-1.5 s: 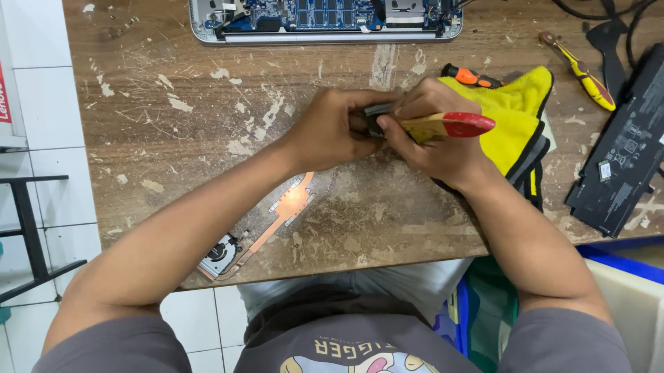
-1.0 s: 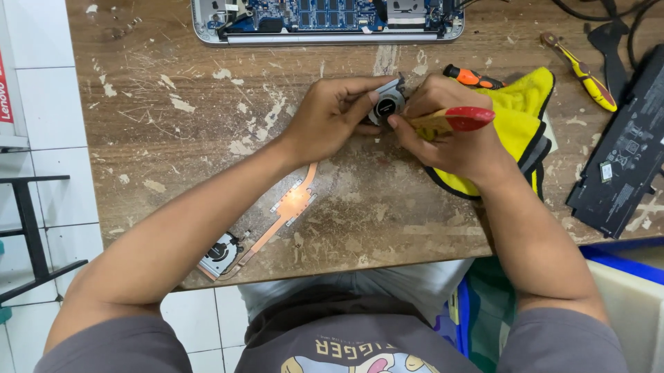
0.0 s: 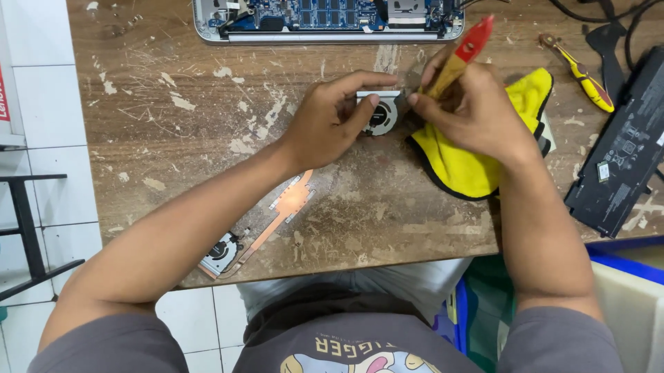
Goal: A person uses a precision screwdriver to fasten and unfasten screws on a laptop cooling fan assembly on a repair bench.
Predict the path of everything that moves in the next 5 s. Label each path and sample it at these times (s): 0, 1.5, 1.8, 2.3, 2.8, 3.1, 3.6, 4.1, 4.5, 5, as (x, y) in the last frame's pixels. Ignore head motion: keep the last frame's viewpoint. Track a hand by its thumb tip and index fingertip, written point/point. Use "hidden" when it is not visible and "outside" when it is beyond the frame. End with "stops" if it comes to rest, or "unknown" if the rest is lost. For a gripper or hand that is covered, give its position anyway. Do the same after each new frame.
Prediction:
red-tipped wooden brush: (449, 73) (417, 106) stops
small laptop cooling fan: (379, 114) (368, 93) (372, 105) (334, 125) (323, 122) (320, 122) (321, 119) (325, 126) (338, 132) (352, 152)
copper and black heat pipe assembly: (294, 199) (294, 199) (294, 199) (294, 199) (293, 200) (292, 201) (293, 200) (289, 203) (290, 210) (288, 216)
yellow microfiber cloth: (482, 145) (522, 140) stops
left hand: (377, 102)/(394, 85) (355, 84)/(340, 91) (359, 89)/(346, 96) (306, 92)/(304, 87) (285, 121)/(318, 97) (284, 112)/(314, 99) (317, 135)/(306, 108) (319, 134)/(317, 111) (325, 144)/(333, 117) (334, 157)/(343, 113)
right hand: (412, 101)/(422, 95) (380, 133)/(399, 72) (365, 128)/(385, 88) (338, 151)/(352, 121) (327, 151)/(339, 122) (328, 151)/(335, 125) (332, 146)/(333, 129) (330, 148)/(326, 95) (341, 141)/(339, 96) (356, 141)/(360, 144)

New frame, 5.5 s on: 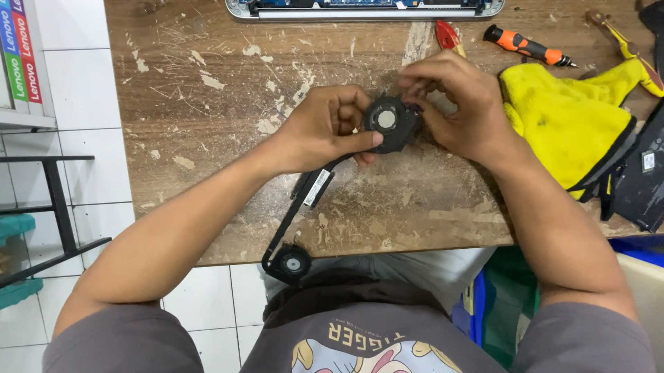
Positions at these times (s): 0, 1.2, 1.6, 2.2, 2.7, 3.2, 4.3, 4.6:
small laptop cooling fan: (388, 120) (385, 121) (384, 122) (385, 124) (377, 123) (373, 113) stops
copper and black heat pipe assembly: (312, 188) (322, 198) (329, 202) (334, 205) (325, 205) (323, 197) stops
orange and black precision screwdriver: (529, 48) (529, 48) (529, 48) (529, 48) (529, 48) (525, 44) (465, 48) (475, 48)
left hand: (379, 142)/(375, 126) (377, 121)/(368, 128) (379, 130)/(385, 117) (381, 139)/(388, 118) (377, 120)/(372, 128) (370, 110)/(355, 122) (368, 103)/(378, 97) (371, 107)/(379, 87)
right hand: (412, 93)/(403, 72) (397, 115)/(396, 102) (398, 111)/(392, 101) (400, 111)/(391, 100) (403, 100)/(406, 70) (552, 58)/(543, 54) (435, 53)/(455, 39) (445, 55)/(472, 37)

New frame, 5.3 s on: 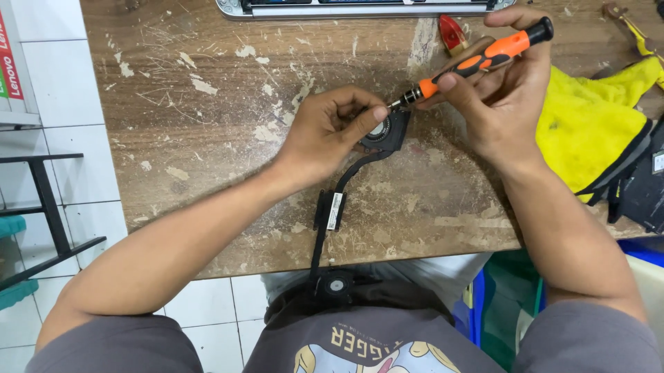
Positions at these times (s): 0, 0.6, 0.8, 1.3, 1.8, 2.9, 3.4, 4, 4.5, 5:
small laptop cooling fan: (380, 127) (373, 122) (360, 104) (356, 94) (356, 93) (358, 93) (366, 93) (377, 108) stops
copper and black heat pipe assembly: (330, 210) (329, 209) (327, 197) (328, 194) (328, 195) (332, 200) (334, 202) (342, 196) stops
orange and black precision screwdriver: (475, 63) (468, 87) (462, 83) (420, 96) (412, 103) (424, 98) (441, 76) (446, 76) (446, 71) (449, 63)
left hand: (384, 117)/(387, 115) (376, 109)/(379, 106) (359, 89)/(364, 86) (351, 78)/(361, 69) (352, 79)/(362, 70) (364, 114)/(368, 73) (369, 111)/(376, 73) (372, 100)/(376, 84) (373, 91)/(375, 85) (359, 94)/(378, 80)
right hand: (442, 71)/(489, 30) (446, 87)/(511, 76) (440, 83)/(508, 76) (416, 102)/(447, 111) (409, 111)/(443, 120) (400, 118)/(414, 73) (393, 116)/(427, 109) (396, 110)/(433, 102) (398, 107)/(437, 97) (400, 106)/(440, 92)

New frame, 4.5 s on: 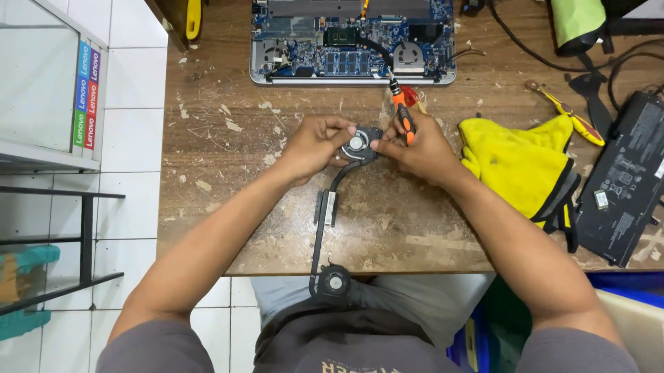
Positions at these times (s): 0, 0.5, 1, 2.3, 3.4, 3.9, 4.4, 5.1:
left hand: (353, 130)/(357, 127) (341, 131)/(358, 123) (347, 135)/(358, 120) (350, 128)/(362, 126) (352, 132)/(360, 135) (352, 141)/(359, 138) (362, 155)/(361, 134) (360, 155)/(355, 115)

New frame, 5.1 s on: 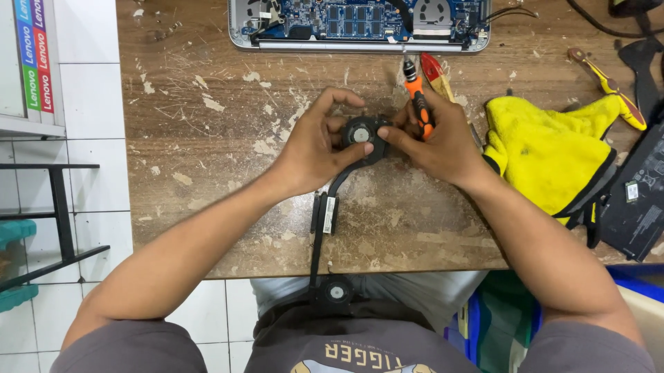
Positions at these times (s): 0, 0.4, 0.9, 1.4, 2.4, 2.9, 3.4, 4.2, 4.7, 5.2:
small laptop cooling fan: (362, 135) (350, 124) (344, 116) (344, 117) (345, 116) (345, 114) (342, 113) (348, 117) (366, 136) (368, 139)
copper and black heat pipe assembly: (325, 213) (321, 205) (320, 201) (319, 200) (320, 201) (321, 199) (320, 199) (323, 200) (328, 216) (331, 221)
orange and black precision screwdriver: (418, 100) (416, 102) (416, 118) (421, 122) (423, 125) (421, 125) (418, 126) (441, 111) (422, 107) (426, 107)
left hand: (370, 150)/(366, 103) (360, 137)/(369, 126) (358, 123)/(362, 118) (361, 119)/(363, 114) (358, 121)/(363, 116) (357, 120)/(363, 112) (356, 117)/(362, 110) (363, 128)/(366, 117) (377, 151)/(371, 116) (379, 148)/(375, 116)
right hand: (385, 131)/(416, 127) (406, 112)/(415, 115) (405, 121)/(409, 108) (407, 127)/(412, 115) (413, 131)/(415, 115) (409, 133)/(410, 115) (403, 131)/(406, 120) (413, 120)/(420, 120) (391, 128)/(394, 125) (393, 134)/(397, 134)

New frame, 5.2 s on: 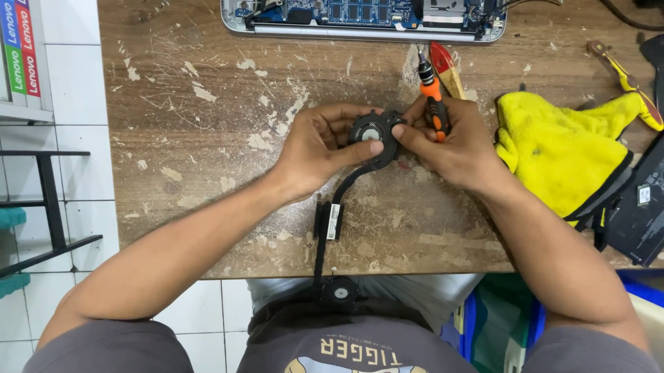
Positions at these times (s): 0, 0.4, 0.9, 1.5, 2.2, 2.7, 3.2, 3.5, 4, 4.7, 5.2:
orange and black precision screwdriver: (434, 102) (429, 99) (424, 102) (421, 104) (414, 112) (416, 110) (423, 105) (426, 103) (433, 91) (478, 113) (470, 137)
left hand: (382, 146)/(378, 110) (381, 154)/(376, 123) (376, 153)/(372, 125) (374, 140)/(374, 131) (371, 136)/(372, 136) (373, 139)/(373, 133) (378, 142)/(383, 131) (380, 143)/(385, 129) (371, 127)/(378, 120) (373, 134)/(380, 129) (375, 139)/(381, 128)
right hand: (396, 130)/(401, 130) (394, 131)/(398, 129) (394, 131)/(398, 129) (390, 132)/(393, 131) (384, 137)/(386, 139) (389, 138)/(389, 140) (392, 139)/(391, 139) (395, 137)/(395, 137) (403, 124)/(403, 123) (466, 117)/(490, 102) (450, 139)/(526, 119)

